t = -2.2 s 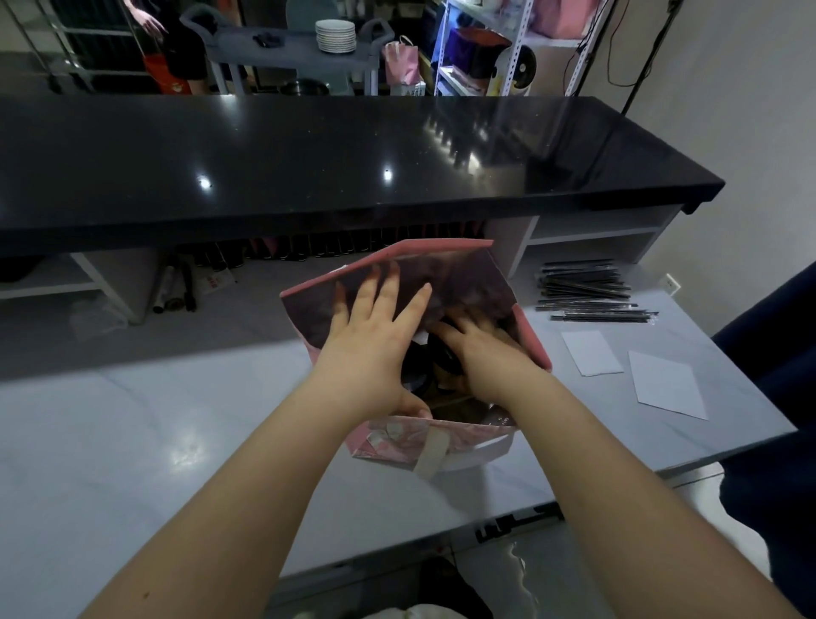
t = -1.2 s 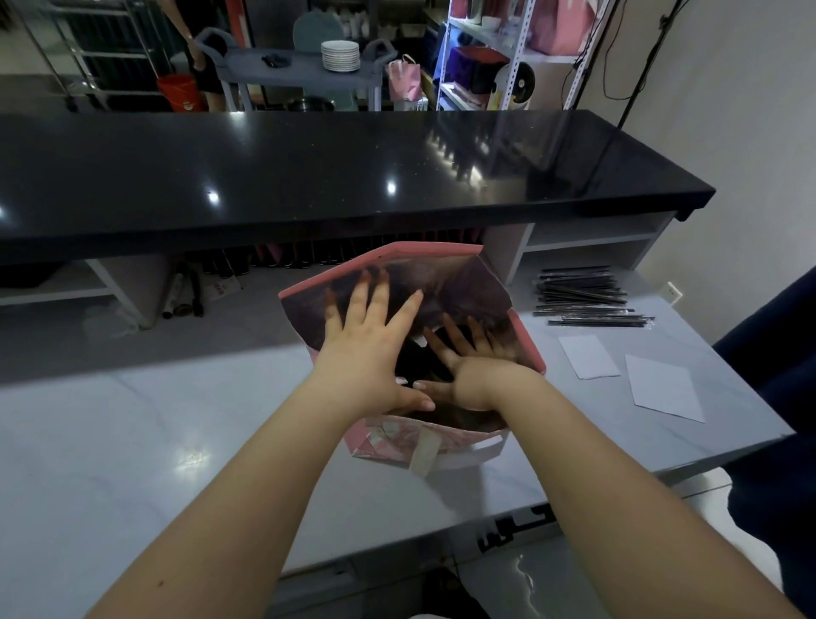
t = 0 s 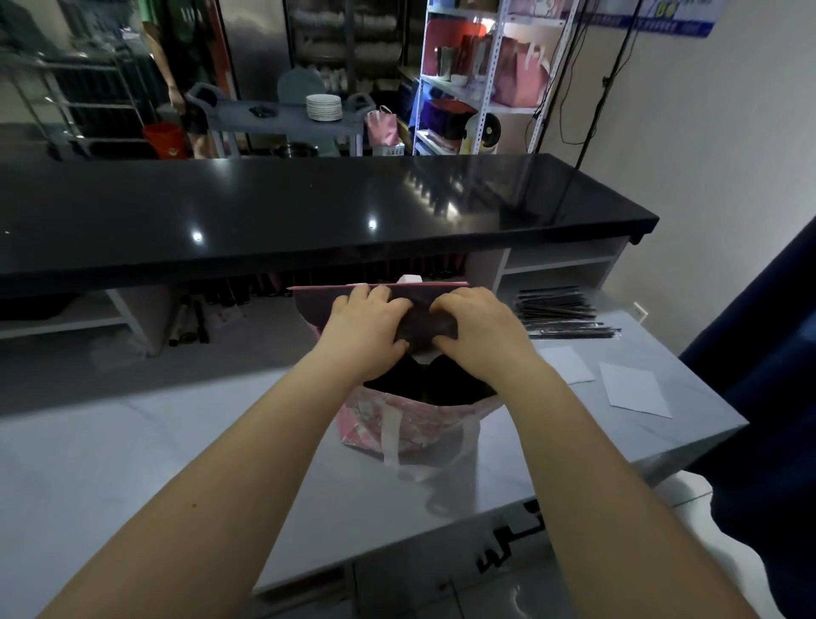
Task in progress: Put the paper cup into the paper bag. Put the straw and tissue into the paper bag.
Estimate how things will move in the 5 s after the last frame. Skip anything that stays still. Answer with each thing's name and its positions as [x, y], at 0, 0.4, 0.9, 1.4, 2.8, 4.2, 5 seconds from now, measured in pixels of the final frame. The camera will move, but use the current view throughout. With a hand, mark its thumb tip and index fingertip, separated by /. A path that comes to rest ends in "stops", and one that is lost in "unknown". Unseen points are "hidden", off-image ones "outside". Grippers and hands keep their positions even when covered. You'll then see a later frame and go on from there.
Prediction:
small bunch of wrapped black straws: hidden hidden hidden hidden hidden [562, 297] [552, 364]
left hand: [408, 336]/[409, 297] [507, 323]/[502, 287] [632, 363]/[618, 328] [661, 432]/[645, 401] [556, 344]/[551, 335] [553, 316]/[546, 309] [548, 399]/[537, 392]
right hand: [436, 336]/[431, 309] [566, 334]/[559, 305] [708, 395]/[696, 361] [711, 450]/[697, 422] [583, 345]/[573, 337] [568, 302]/[563, 302] [562, 365]/[563, 364]

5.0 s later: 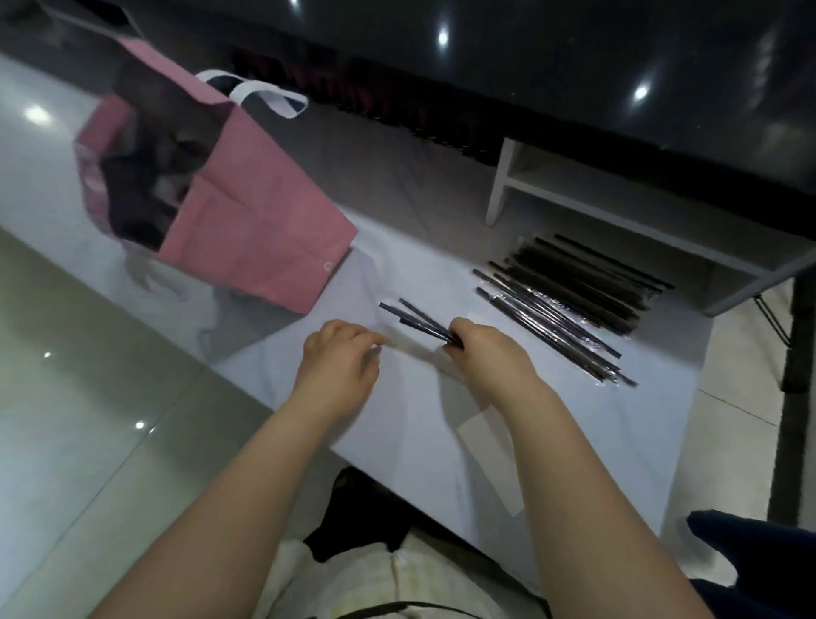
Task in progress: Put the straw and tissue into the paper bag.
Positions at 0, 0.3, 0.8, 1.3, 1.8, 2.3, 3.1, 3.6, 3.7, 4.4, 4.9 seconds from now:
small bunch of wrapped black straws: [436, 331] [358, 355] [173, 384] outside outside [163, 93] hidden hidden hidden hidden hidden
left hand: [373, 353]/[381, 340] [299, 385]/[306, 366] [95, 429]/[103, 405] outside [12, 124]/[30, 91] [84, 103]/[99, 86] [94, 150]/[173, 139] [85, 127]/[143, 138] [76, 119]/[131, 125] [117, 107]/[167, 148] [120, 103]/[172, 140]
right hand: [446, 341]/[457, 343] [376, 362]/[380, 362] [193, 398]/[196, 399] outside outside/[6, 75] [179, 111]/[187, 115] [216, 157]/[238, 117] [156, 145]/[182, 125] [131, 130]/[149, 118] [163, 82]/[208, 152] [166, 85]/[193, 151]

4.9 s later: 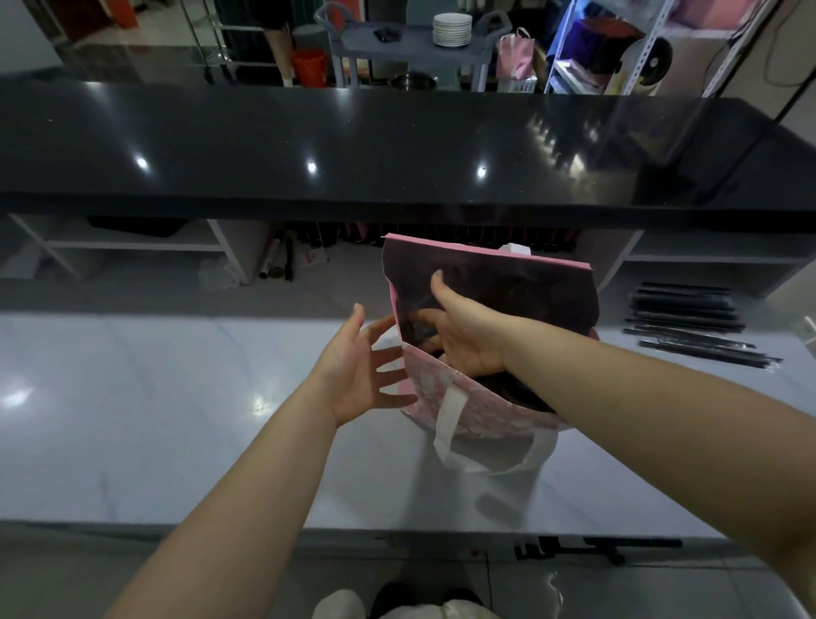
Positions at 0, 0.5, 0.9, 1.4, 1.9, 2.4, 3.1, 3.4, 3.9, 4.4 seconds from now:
larger white tissue: [785, 446] [785, 446] [785, 446] [785, 446] [785, 446] [785, 446] [785, 446] [785, 446] [755, 415] [678, 401]
left hand: [362, 305]/[406, 321] [351, 309]/[392, 325] [338, 286]/[389, 315] [361, 249]/[385, 266] [462, 248]/[470, 230] [561, 267]/[571, 246] outside [731, 388]/[731, 366] [670, 374]/[667, 351] [648, 375]/[643, 344]
right hand: [426, 273]/[403, 325] [424, 262]/[388, 314] [431, 244]/[394, 306] [413, 272]/[400, 276] [485, 264]/[475, 242] [599, 281]/[599, 246] outside outside/[814, 411] [757, 408]/[767, 406] [668, 394]/[668, 363]

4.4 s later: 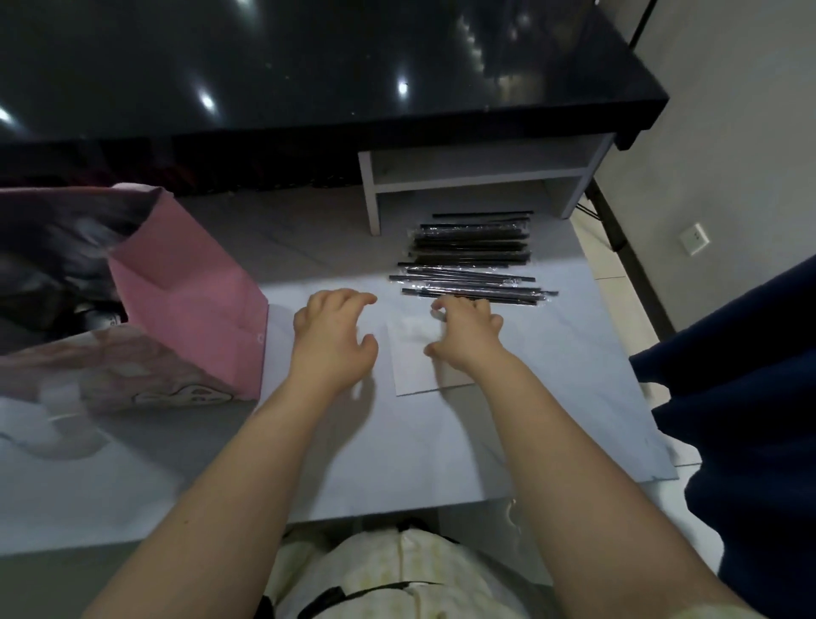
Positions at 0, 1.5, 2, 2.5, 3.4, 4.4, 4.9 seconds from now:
pink cat-print bag with white handles: [127, 306] [127, 306] [127, 306] [154, 326] [148, 329] [145, 329] [143, 340]
larger white tissue: [427, 355] outside hidden hidden hidden hidden hidden
left hand: [366, 335]/[369, 297] outside outside outside outside outside/[6, 258] outside
right hand: [423, 347]/[433, 310] outside [33, 229]/[34, 181] [103, 339]/[107, 310] [131, 281]/[124, 261] [31, 259]/[31, 258] [75, 270]/[74, 283]

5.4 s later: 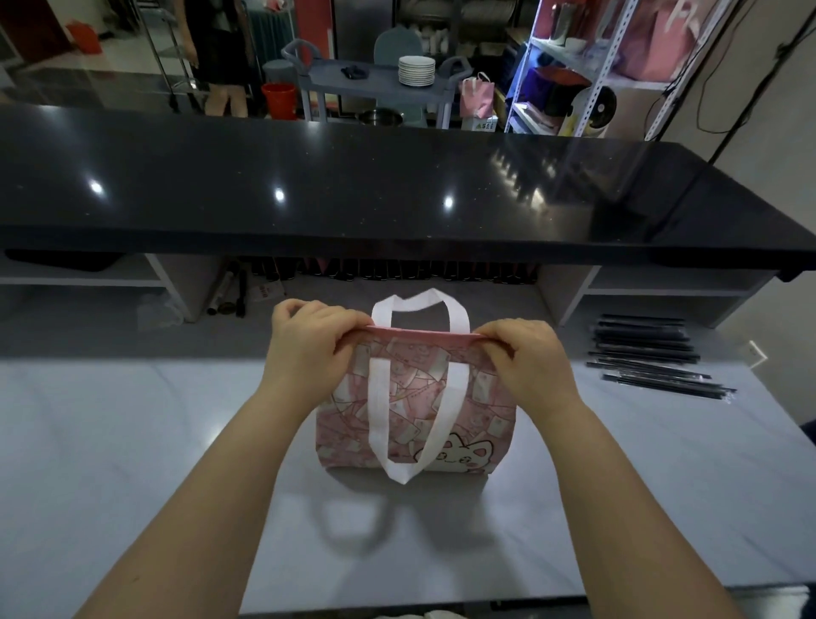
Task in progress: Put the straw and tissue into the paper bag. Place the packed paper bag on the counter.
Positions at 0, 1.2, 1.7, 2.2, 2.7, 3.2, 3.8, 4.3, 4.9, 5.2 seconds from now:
pink cat-print bag with white handles: [417, 401] [379, 358] [223, 496] outside hidden hidden hidden hidden hidden hidden
left hand: [347, 332]/[365, 325] [300, 437]/[298, 419] outside unknown
right hand: [489, 341]/[478, 337] [464, 393]/[462, 377] [378, 460]/[353, 433] outside unknown

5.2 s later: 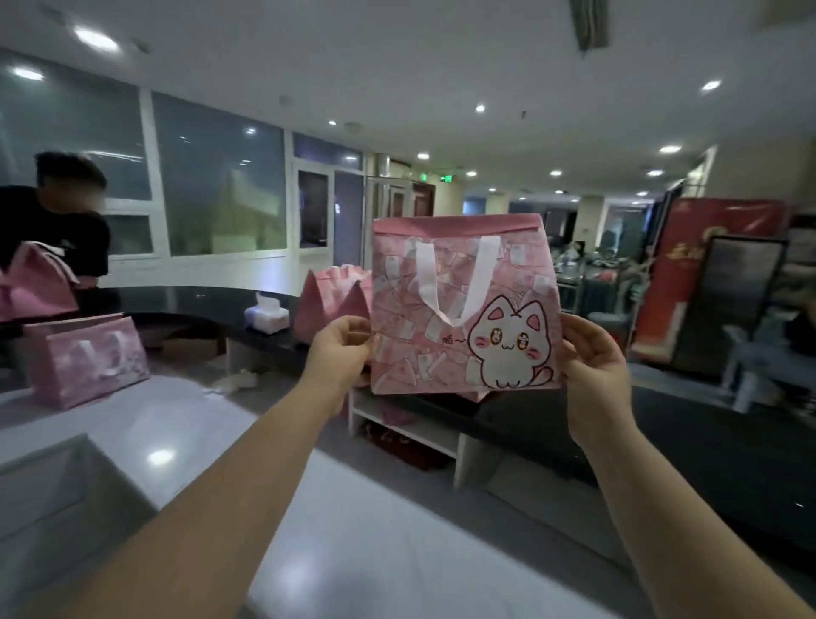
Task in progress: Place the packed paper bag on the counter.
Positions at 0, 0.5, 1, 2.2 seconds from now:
pink cat-print bag with white handles: [464, 306] [564, 330] [572, 372] [552, 372]
left hand: [381, 337]/[376, 330] [515, 359]/[518, 352] [571, 427]/[576, 417] [528, 398]/[520, 393]
right hand: [556, 349]/[558, 321] [608, 381]/[616, 334] [585, 432]/[591, 397] [571, 415]/[570, 406]

